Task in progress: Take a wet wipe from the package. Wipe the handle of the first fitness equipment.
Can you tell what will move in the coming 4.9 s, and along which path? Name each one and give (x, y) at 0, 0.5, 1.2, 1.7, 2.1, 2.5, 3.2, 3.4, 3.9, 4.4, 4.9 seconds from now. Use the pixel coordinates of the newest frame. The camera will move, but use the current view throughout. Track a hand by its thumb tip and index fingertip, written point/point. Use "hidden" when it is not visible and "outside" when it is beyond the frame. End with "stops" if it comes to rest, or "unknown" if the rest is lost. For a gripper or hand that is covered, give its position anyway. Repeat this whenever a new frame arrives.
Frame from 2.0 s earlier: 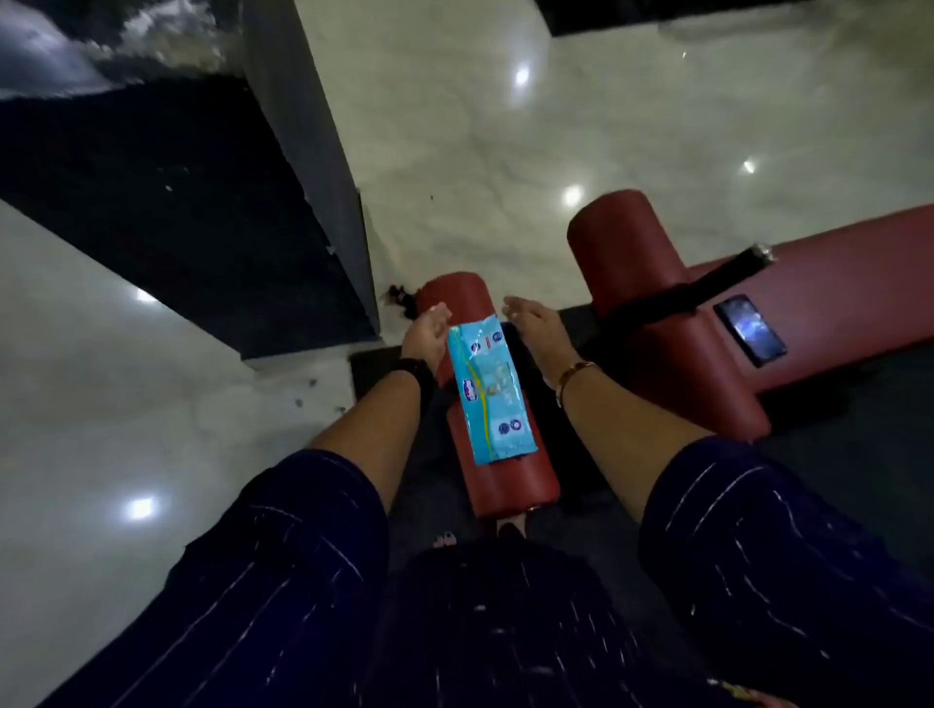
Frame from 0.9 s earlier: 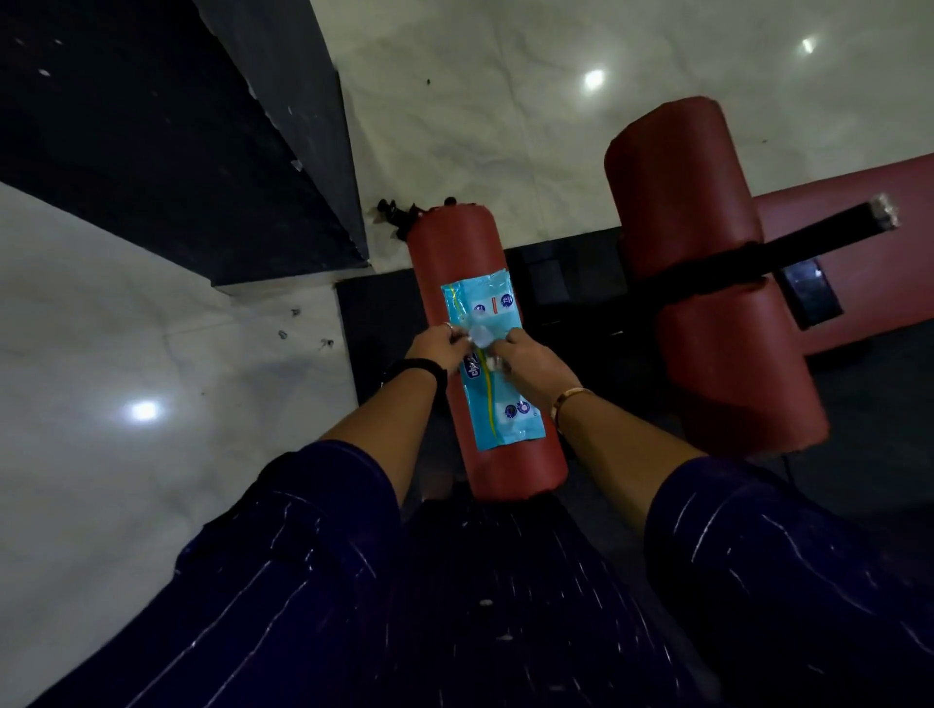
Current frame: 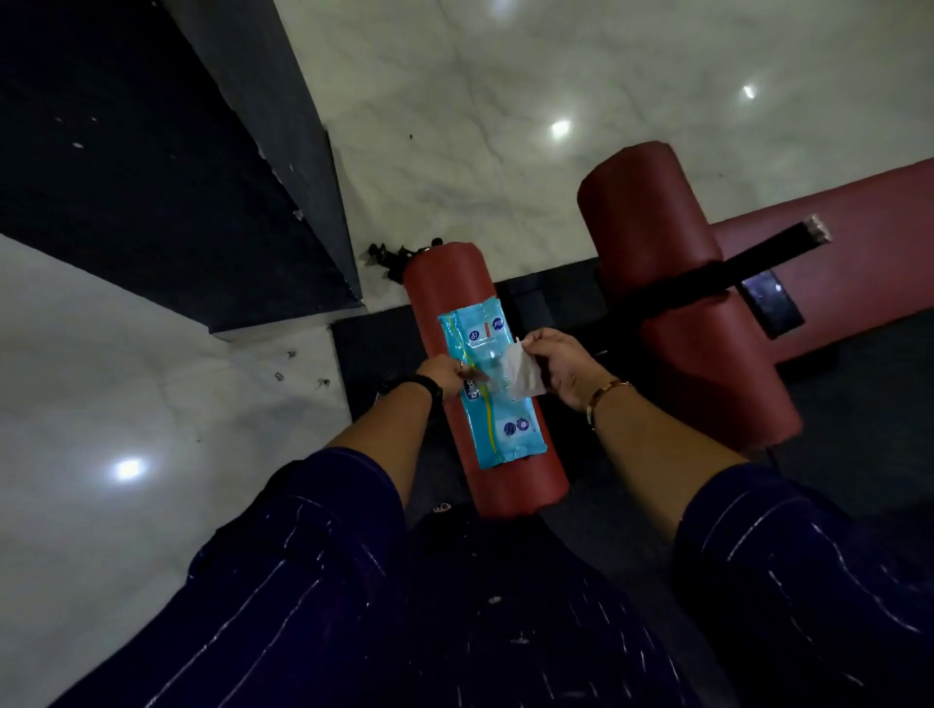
white wet wipe: (521, 371) (488, 331) (434, 319) (367, 400) (121, 634) outside outside outside outside outside hidden
left hand: (462, 381)/(470, 376) (473, 328)/(487, 351) (424, 316)/(416, 308) (335, 407)/(314, 376) (88, 664)/(21, 673) outside outside outside outside unknown
right hand: (523, 348)/(525, 346) (506, 319)/(510, 312) (452, 333)/(447, 326) (386, 398)/(386, 394) (142, 596)/(132, 587) outside outside outside outside outside unknown

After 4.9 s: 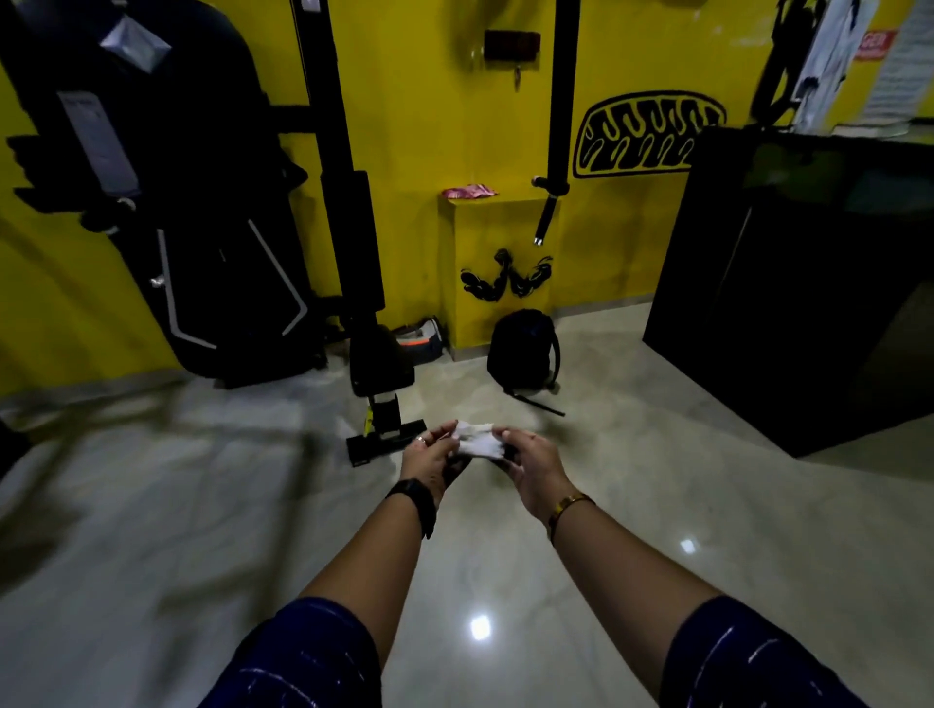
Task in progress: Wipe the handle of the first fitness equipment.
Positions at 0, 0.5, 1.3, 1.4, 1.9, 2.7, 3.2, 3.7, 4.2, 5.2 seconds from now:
white wet wipe: (479, 441) (484, 300) (515, 215) (522, 211) (544, 194) (539, 201) hidden hidden hidden hidden
left hand: (459, 444)/(461, 430) (472, 304)/(473, 293) (507, 216)/(508, 209) (513, 211)/(515, 203) (538, 183)/(543, 177) (556, 180)/(569, 174) (550, 183)/(565, 177) stops
right hand: (501, 437)/(492, 433) (497, 297)/(491, 295) (524, 214)/(522, 209) (529, 207)/(531, 201) (535, 195)/(539, 197) (540, 209)/(535, 204) (551, 211)/(545, 205) (549, 213)/(545, 207) stops

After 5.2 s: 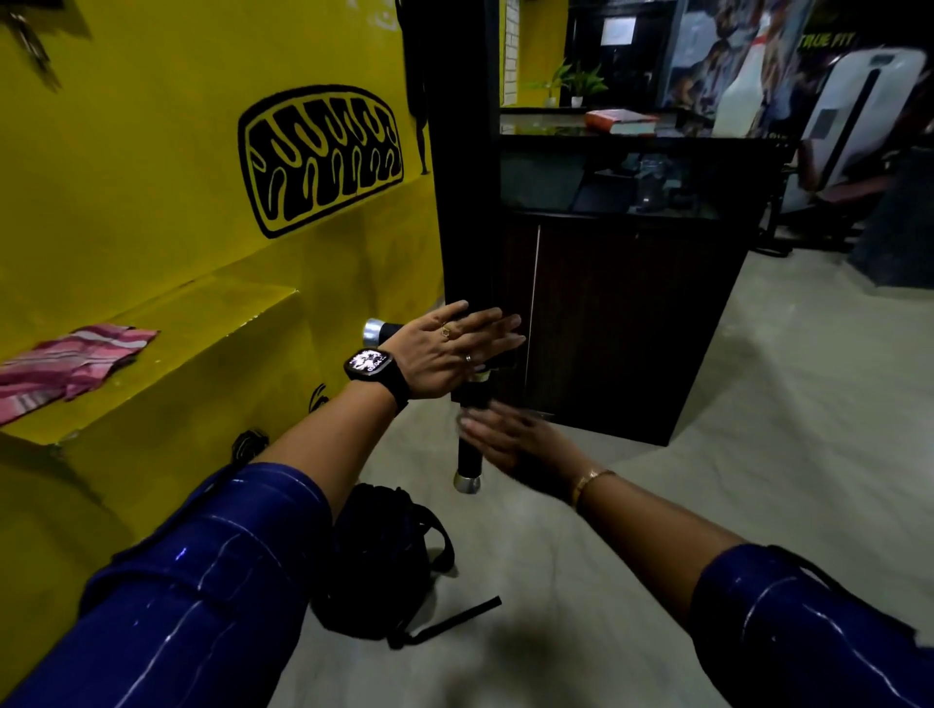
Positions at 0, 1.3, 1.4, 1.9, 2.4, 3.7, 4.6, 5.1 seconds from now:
white wet wipe: hidden (454, 406) (455, 410) (457, 426) (478, 395) (495, 415) (471, 460) (457, 485)
right hand: (494, 436)/(466, 422) (483, 423)/(457, 409) (488, 430)/(464, 419) (475, 444)/(459, 442) (512, 424)/(480, 393) (487, 420)/(473, 410) (455, 460)/(448, 455) (469, 516)/(448, 502)

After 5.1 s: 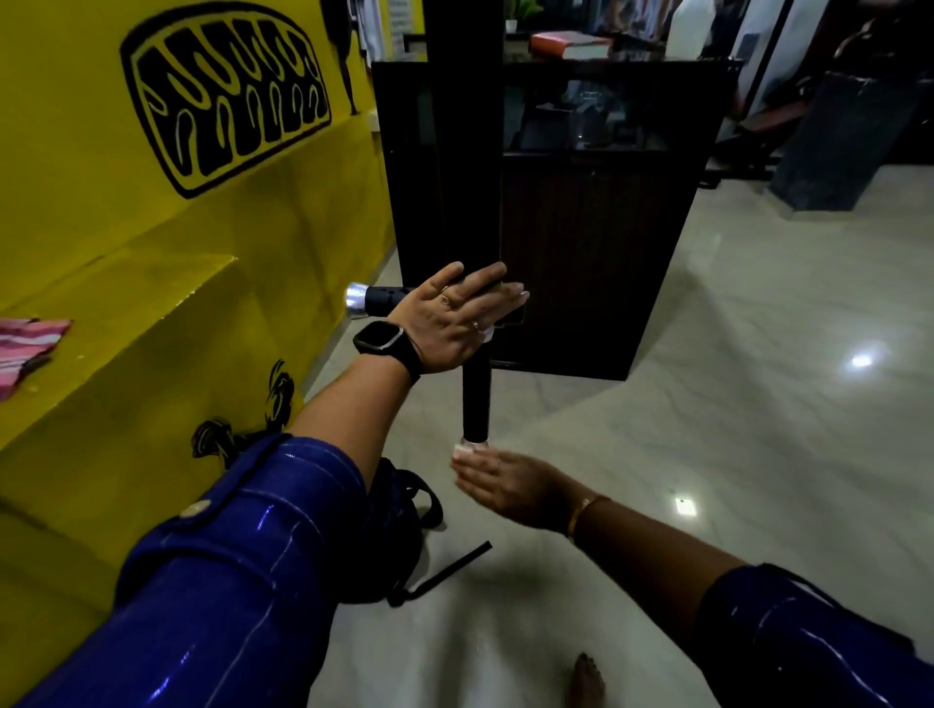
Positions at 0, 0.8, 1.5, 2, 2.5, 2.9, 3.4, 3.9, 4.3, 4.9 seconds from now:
white wet wipe: (466, 451) (514, 453) (499, 450) (497, 446) (492, 430) (505, 340) (505, 353) (510, 367) (500, 413) (464, 379)
right hand: (482, 481)/(458, 470) (508, 455)/(504, 436) (518, 408)/(484, 427) (497, 428)/(482, 426) (500, 433)/(495, 410) (500, 338)/(498, 329) (504, 352)/(491, 358) (503, 367)/(493, 365) (503, 418)/(493, 400) (484, 403)/(464, 394)

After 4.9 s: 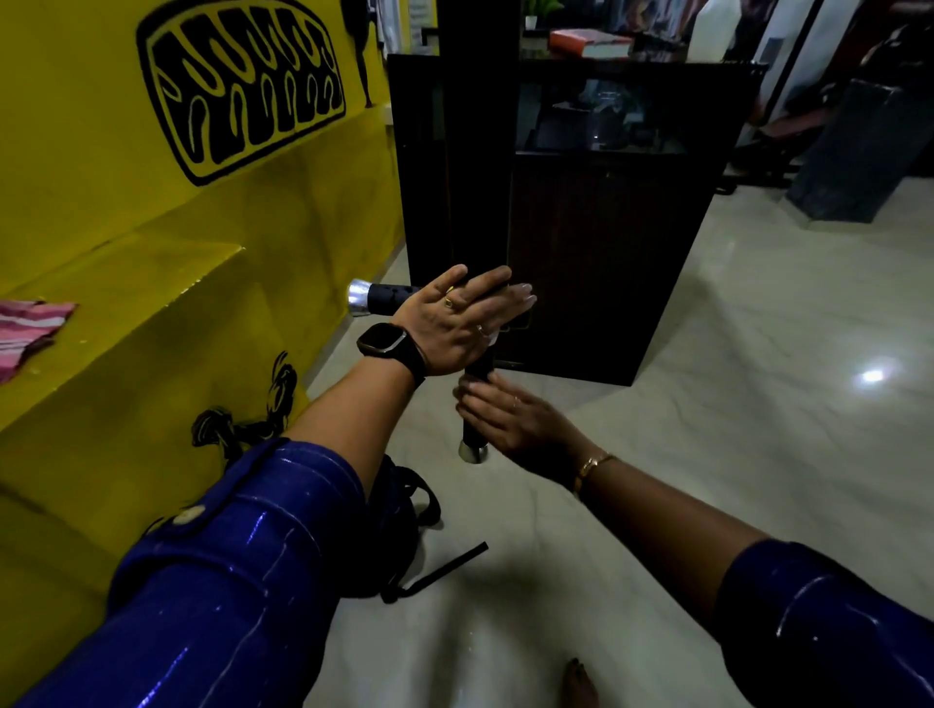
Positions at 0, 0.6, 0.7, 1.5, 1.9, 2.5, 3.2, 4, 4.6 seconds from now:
white wet wipe: (466, 382) (484, 413) (487, 417) (510, 455) (475, 457) (489, 459) (490, 421) (470, 442) (451, 427)
right hand: (485, 408)/(465, 398) (466, 470)/(453, 459) (459, 473)/(441, 460) (515, 443)/(501, 436) (504, 413)/(462, 446) (487, 444)/(475, 442) (492, 440)/(496, 403) (497, 473)/(469, 450) (470, 449)/(455, 441)

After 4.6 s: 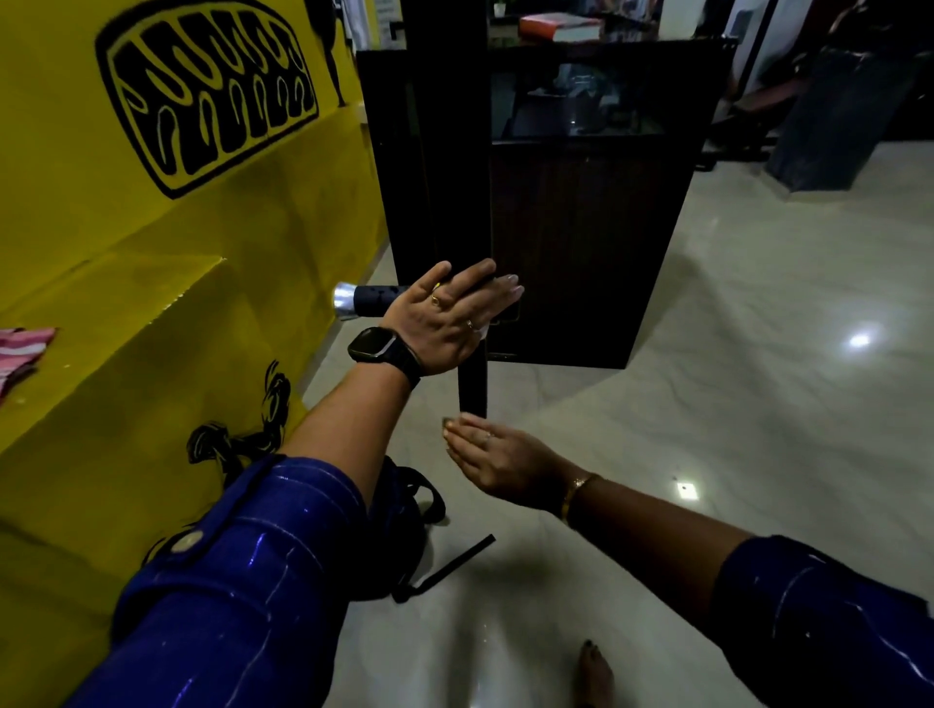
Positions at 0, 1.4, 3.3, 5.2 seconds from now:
white wet wipe: (448, 425) (497, 429) (496, 374) hidden
left hand: (481, 311)/(518, 277) (484, 311)/(515, 277) (547, 305)/(542, 265) (499, 304)/(501, 265)
right hand: (468, 445)/(453, 438) (492, 424)/(481, 420) (494, 372)/(480, 371) unknown

